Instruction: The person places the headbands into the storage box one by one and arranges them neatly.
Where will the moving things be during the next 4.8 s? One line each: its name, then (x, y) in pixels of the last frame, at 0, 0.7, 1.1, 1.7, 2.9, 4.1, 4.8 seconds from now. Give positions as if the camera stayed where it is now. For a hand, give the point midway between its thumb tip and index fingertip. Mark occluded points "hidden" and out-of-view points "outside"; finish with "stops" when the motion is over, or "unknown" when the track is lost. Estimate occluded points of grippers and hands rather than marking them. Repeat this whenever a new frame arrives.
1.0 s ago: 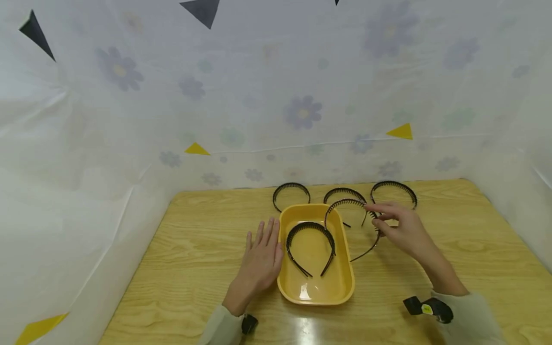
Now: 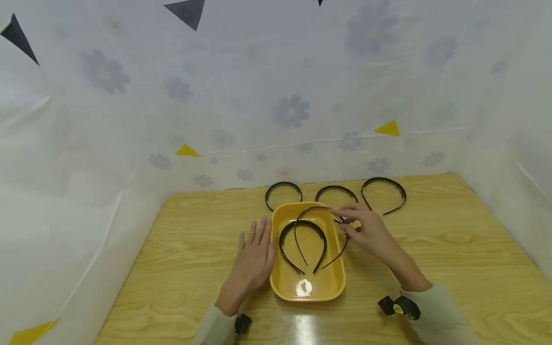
black toothed headband: (319, 208) (306, 213) (300, 215) (299, 217) stops
right hand: (338, 219) (322, 222) (315, 221) (313, 222) (313, 224) (313, 225) (319, 227)

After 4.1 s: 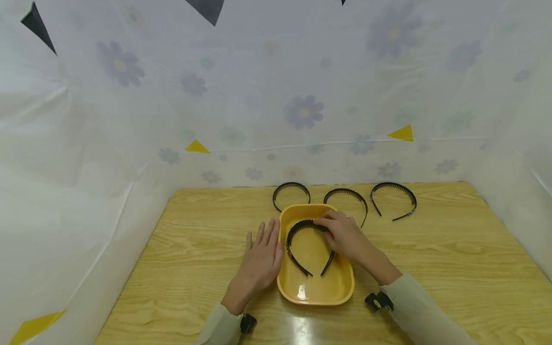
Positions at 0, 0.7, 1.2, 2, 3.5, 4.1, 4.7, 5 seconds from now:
right hand: (321, 227) (327, 230) (342, 228) (367, 217) (400, 197) (408, 199) (407, 203) (406, 205)

